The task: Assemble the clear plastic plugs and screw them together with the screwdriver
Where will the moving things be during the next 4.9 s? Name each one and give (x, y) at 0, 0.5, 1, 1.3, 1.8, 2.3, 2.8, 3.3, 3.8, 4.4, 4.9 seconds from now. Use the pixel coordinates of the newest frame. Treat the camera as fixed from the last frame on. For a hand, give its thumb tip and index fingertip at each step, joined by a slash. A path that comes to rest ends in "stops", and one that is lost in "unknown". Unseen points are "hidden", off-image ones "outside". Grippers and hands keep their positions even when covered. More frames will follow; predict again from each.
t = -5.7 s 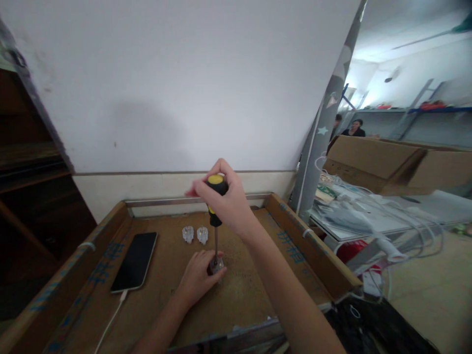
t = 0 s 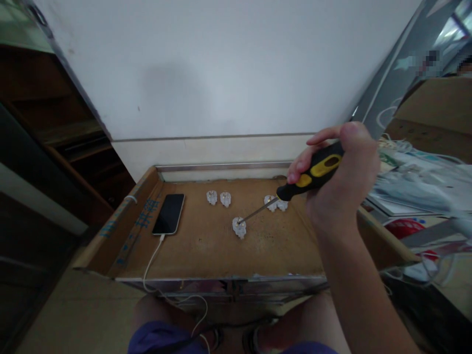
black and yellow screwdriver: (293, 188) (294, 189) (287, 182) (272, 172) (279, 170) (281, 170) (279, 168) (281, 169) (279, 169) (265, 165) (264, 162)
right hand: (352, 120)/(319, 147) (350, 121)/(320, 147) (322, 112)/(302, 140) (286, 100)/(276, 128) (294, 97)/(280, 127) (297, 98)/(282, 127) (289, 95)/(276, 127) (294, 96)/(280, 127) (290, 94)/(276, 126) (258, 103)/(250, 116) (248, 104)/(252, 132)

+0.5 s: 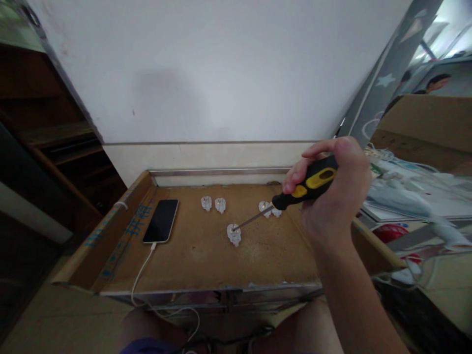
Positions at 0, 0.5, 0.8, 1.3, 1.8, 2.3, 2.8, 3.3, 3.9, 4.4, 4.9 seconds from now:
black and yellow screwdriver: (288, 198) (281, 191) (266, 181) (273, 179) (274, 179) (273, 177) (275, 178) (273, 177) (259, 174) (259, 171) (253, 174)
right hand: (338, 135)/(312, 158) (313, 125)/(295, 150) (279, 112)/(270, 138) (287, 110)/(274, 137) (290, 111)/(276, 137) (282, 108)/(270, 137) (287, 109)/(274, 137) (283, 106)/(270, 136) (252, 114)/(245, 125) (244, 115)/(247, 141) (239, 121)/(240, 137)

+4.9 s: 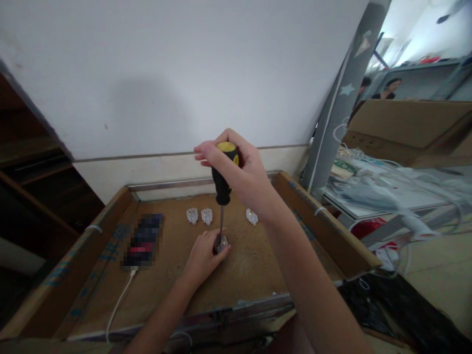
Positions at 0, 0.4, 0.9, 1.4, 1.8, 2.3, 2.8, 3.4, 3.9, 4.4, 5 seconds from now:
black and yellow screwdriver: (223, 195) (221, 194) (219, 191) (210, 196) (215, 195) (213, 194) (232, 187) (234, 189) (230, 195) (230, 195) (223, 196)
right hand: (201, 142)/(208, 156) (208, 141)/(209, 154) (203, 152)/(205, 146) (186, 159)/(190, 152) (200, 158)/(200, 151) (193, 162)/(194, 152) (230, 144)/(234, 144) (230, 146)/(234, 148) (224, 154)/(229, 154) (225, 154)/(230, 155) (214, 160)/(204, 151)

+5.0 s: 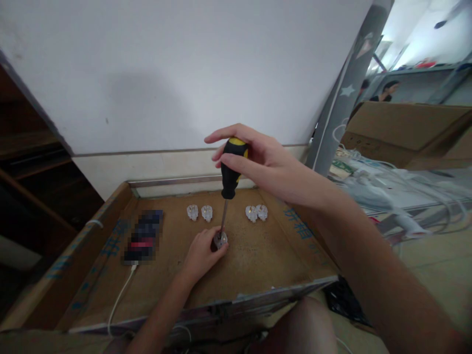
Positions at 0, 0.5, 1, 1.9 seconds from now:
black and yellow screwdriver: (229, 191) (232, 187) (230, 192) (251, 184)
right hand: (221, 155)/(211, 147) (210, 155)/(215, 148) (220, 170)/(214, 156) (256, 149)/(252, 131)

